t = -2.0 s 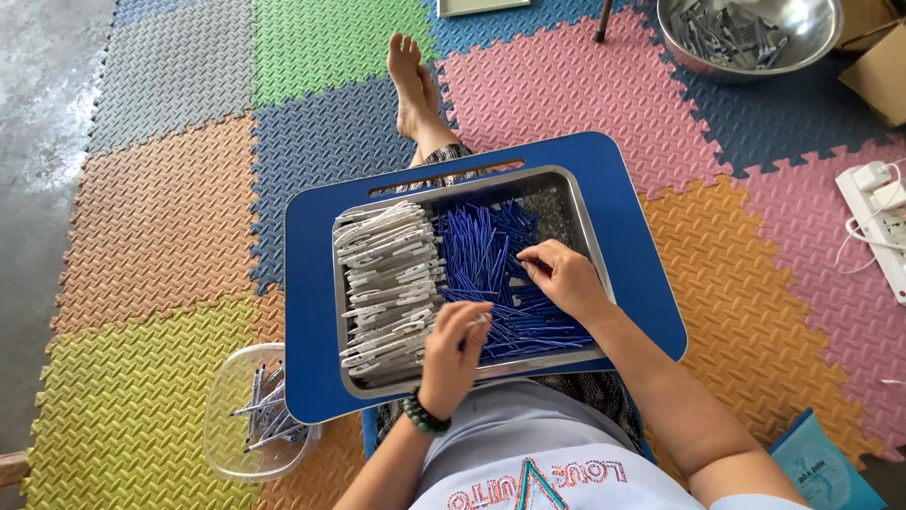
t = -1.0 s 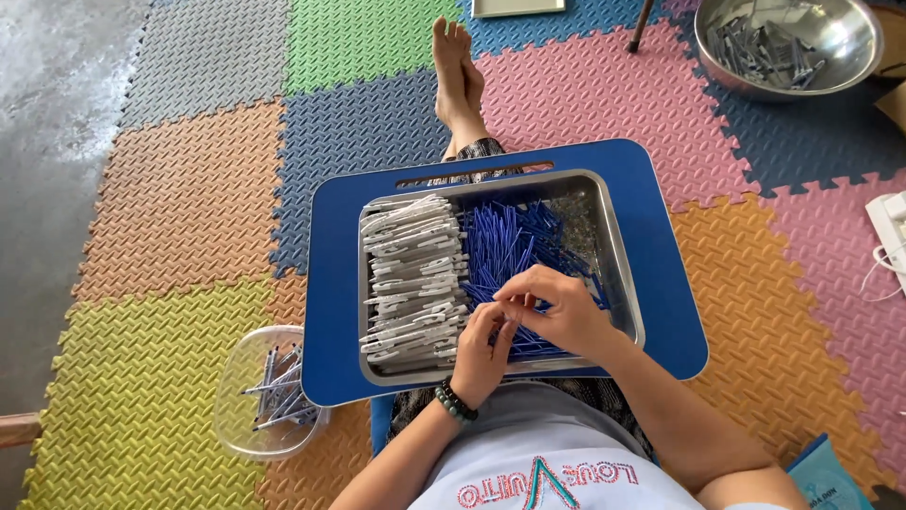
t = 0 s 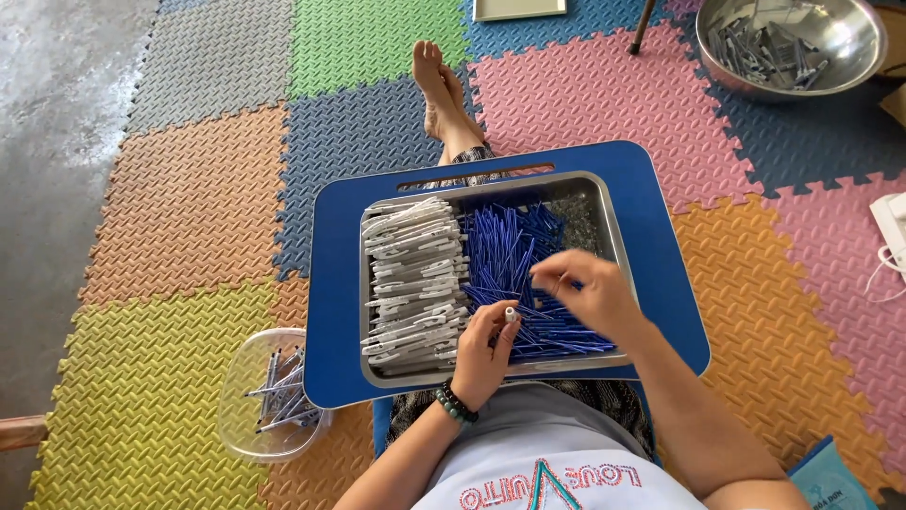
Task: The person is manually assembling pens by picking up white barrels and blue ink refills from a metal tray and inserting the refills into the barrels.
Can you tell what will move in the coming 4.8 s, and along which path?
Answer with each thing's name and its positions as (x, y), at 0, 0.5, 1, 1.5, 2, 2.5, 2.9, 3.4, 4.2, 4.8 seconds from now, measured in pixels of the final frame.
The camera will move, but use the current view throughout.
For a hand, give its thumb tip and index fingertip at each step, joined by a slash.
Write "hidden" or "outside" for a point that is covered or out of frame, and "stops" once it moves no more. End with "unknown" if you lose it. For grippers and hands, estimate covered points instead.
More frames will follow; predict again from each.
white pen barrel: (508, 317) (506, 315) (514, 313) (515, 310) (522, 316) (511, 290) (501, 260) (469, 261) (453, 250) (382, 180)
blue ink refill: hidden hidden (537, 243) (538, 281) (528, 296) (525, 241) (512, 195) hidden hidden hidden
left hand: (513, 320)/(516, 303) (513, 318)/(512, 306) (516, 318)/(514, 299) (511, 319)/(509, 292) (520, 325)/(524, 301) (507, 283)/(512, 255) (495, 241)/(498, 213) (456, 238)/(439, 194) (439, 237)/(422, 197) (363, 174)/(323, 132)
right hand: (537, 280)/(532, 275) (538, 248)/(543, 249) (547, 217)/(547, 221) (561, 251)/(558, 244) (534, 287)/(528, 273) (537, 207)/(531, 199) (515, 162)/(524, 151) (537, 255)/(538, 252) (534, 294)/(539, 288) (542, 288)/(538, 267)

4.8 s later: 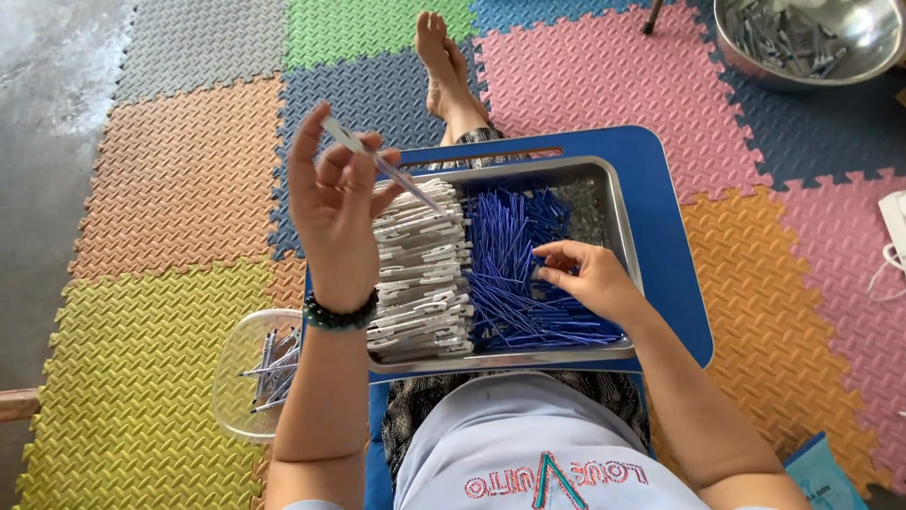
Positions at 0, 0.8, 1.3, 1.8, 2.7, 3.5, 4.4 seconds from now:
white pen barrel: (379, 163) (503, 293) (511, 295) (515, 301) (526, 301) (527, 303) (499, 314)
left hand: (360, 156)/(318, 110) (506, 305)/(504, 271) (511, 306)/(509, 274) (513, 313)/(513, 280) (523, 319)/(528, 293) (524, 322)/(530, 295) (499, 311)/(503, 293)
right hand: (541, 277)/(537, 256) (537, 280)/(536, 270) (521, 270)/(523, 254) (520, 274)/(518, 258) (537, 277)/(536, 254) (540, 288)/(535, 263) (519, 253)/(516, 264)

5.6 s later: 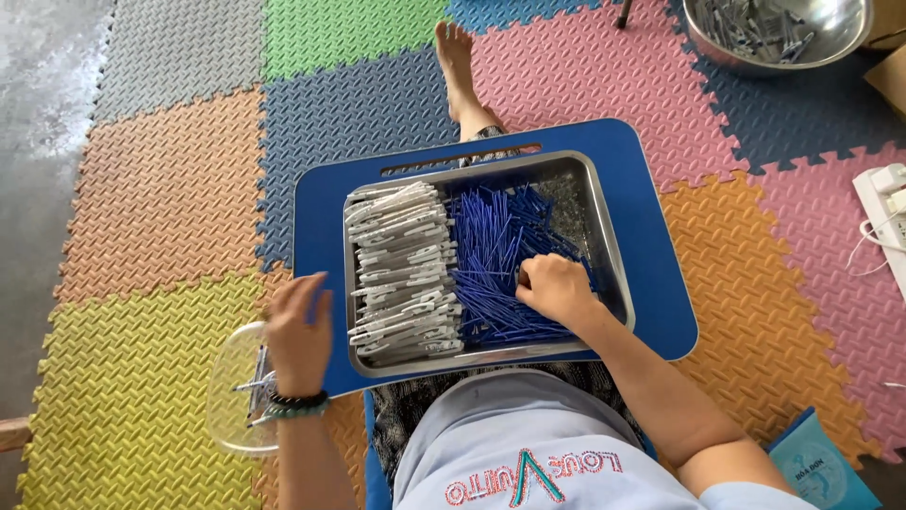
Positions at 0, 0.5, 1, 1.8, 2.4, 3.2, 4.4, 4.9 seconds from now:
white pen barrel: hidden hidden (386, 288) (485, 321) (491, 317) (468, 299) (463, 299) (477, 311)
left hand: (325, 294)/(324, 275) (370, 290)/(369, 276) (380, 291)/(375, 280) (501, 326)/(501, 304) (498, 325)/(500, 299) (462, 294)/(462, 266) (459, 291)/(457, 260) (478, 315)/(474, 274)
right hand: (521, 289)/(532, 289) (548, 286)/(538, 271) (544, 277)/(536, 265) (499, 314)/(490, 305) (505, 280)/(502, 276) (530, 200)/(530, 200) (510, 277)/(517, 265) (521, 254)/(520, 221)

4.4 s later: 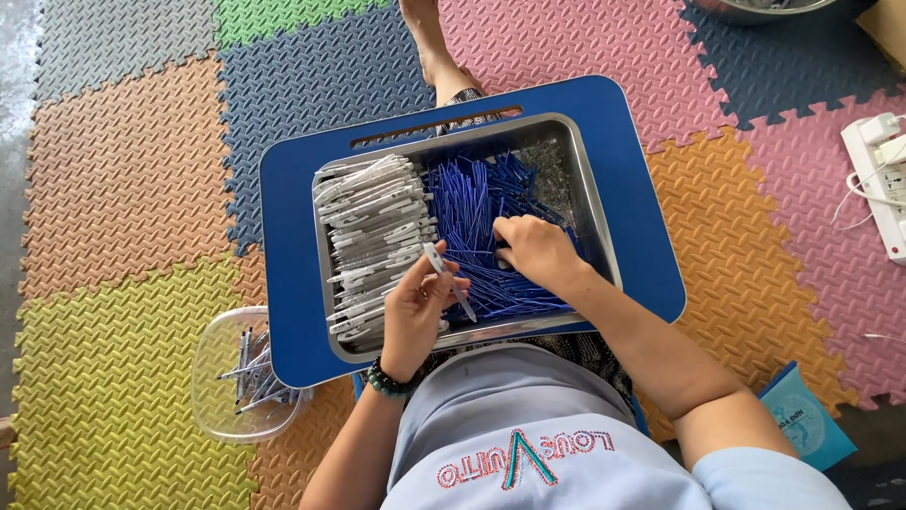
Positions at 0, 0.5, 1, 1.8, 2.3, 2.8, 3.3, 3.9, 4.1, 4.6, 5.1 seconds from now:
white pen barrel: (450, 282) (465, 293) (477, 297) (471, 298) (472, 298) (475, 302) (374, 282) hidden hidden hidden hidden
dark blue pen plunger: hidden (511, 229) (499, 232) (493, 248) hidden hidden hidden hidden hidden hidden hidden
left hand: (445, 274)/(442, 241) (466, 297)/(461, 255) (478, 307)/(482, 270) (470, 305)/(476, 280) (470, 305)/(475, 283) (474, 308)/(479, 286) (373, 290)/(375, 273) (232, 329)/(217, 317) (328, 281)/(332, 270) (374, 270)/(371, 270) (485, 300)/(493, 281)
right hand: (500, 254)/(507, 242) (508, 232)/(507, 197) (503, 230)/(500, 201) (498, 233)/(497, 243) (495, 244)/(496, 253) (496, 245)/(496, 258) (538, 195)/(530, 187) (541, 221)/(543, 214) (541, 226)/(550, 223) (531, 223)/(540, 228) (490, 260)/(494, 243)

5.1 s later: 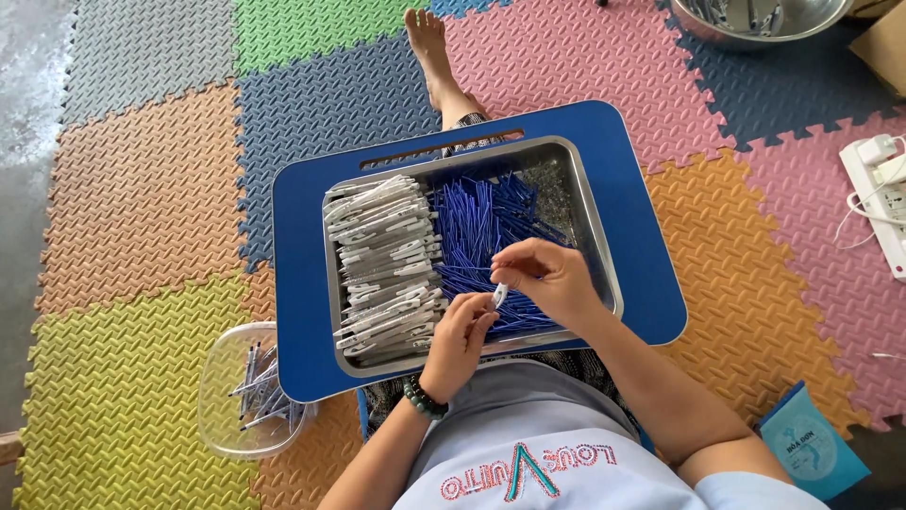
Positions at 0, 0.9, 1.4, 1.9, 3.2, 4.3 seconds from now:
right hand: (492, 274)/(495, 258) (496, 283)/(494, 276) (482, 263)/(487, 257) (499, 247)/(500, 242) (526, 267)/(532, 262) (489, 280)/(482, 238)

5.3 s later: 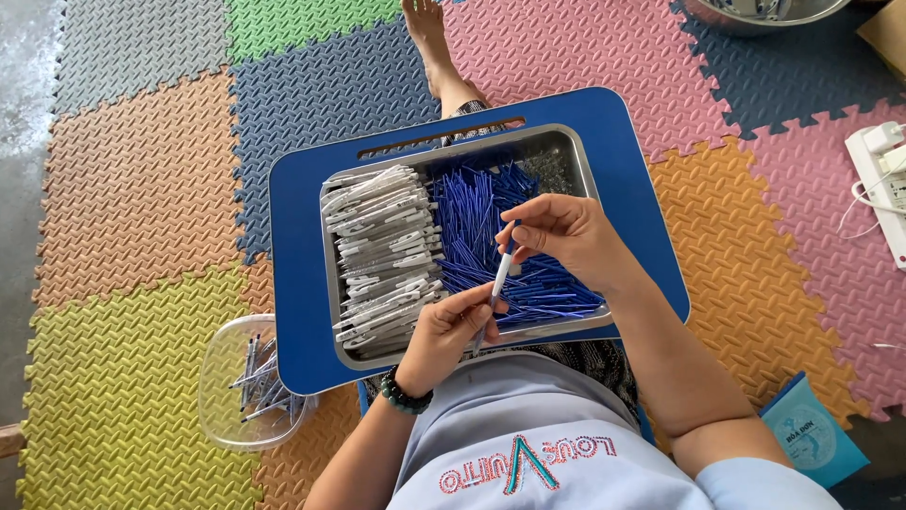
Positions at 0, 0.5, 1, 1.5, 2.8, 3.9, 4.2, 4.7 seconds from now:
white pen barrel: hidden hidden hidden hidden hidden (422, 248) (487, 283) (482, 284)
left hand: (484, 310)/(495, 282) (480, 307)/(490, 282) (480, 305)/(489, 286) (479, 310)/(490, 291) (372, 259)/(371, 249) (418, 258)/(420, 241) (482, 292)/(488, 275) (479, 291)/(486, 275)
right hand: (514, 232)/(505, 216) (512, 228)/(502, 230) (504, 238)/(496, 245) (503, 244)/(498, 252) (560, 249)/(565, 244) (554, 232)/(560, 239) (496, 251)/(498, 241) (492, 255)/(485, 251)

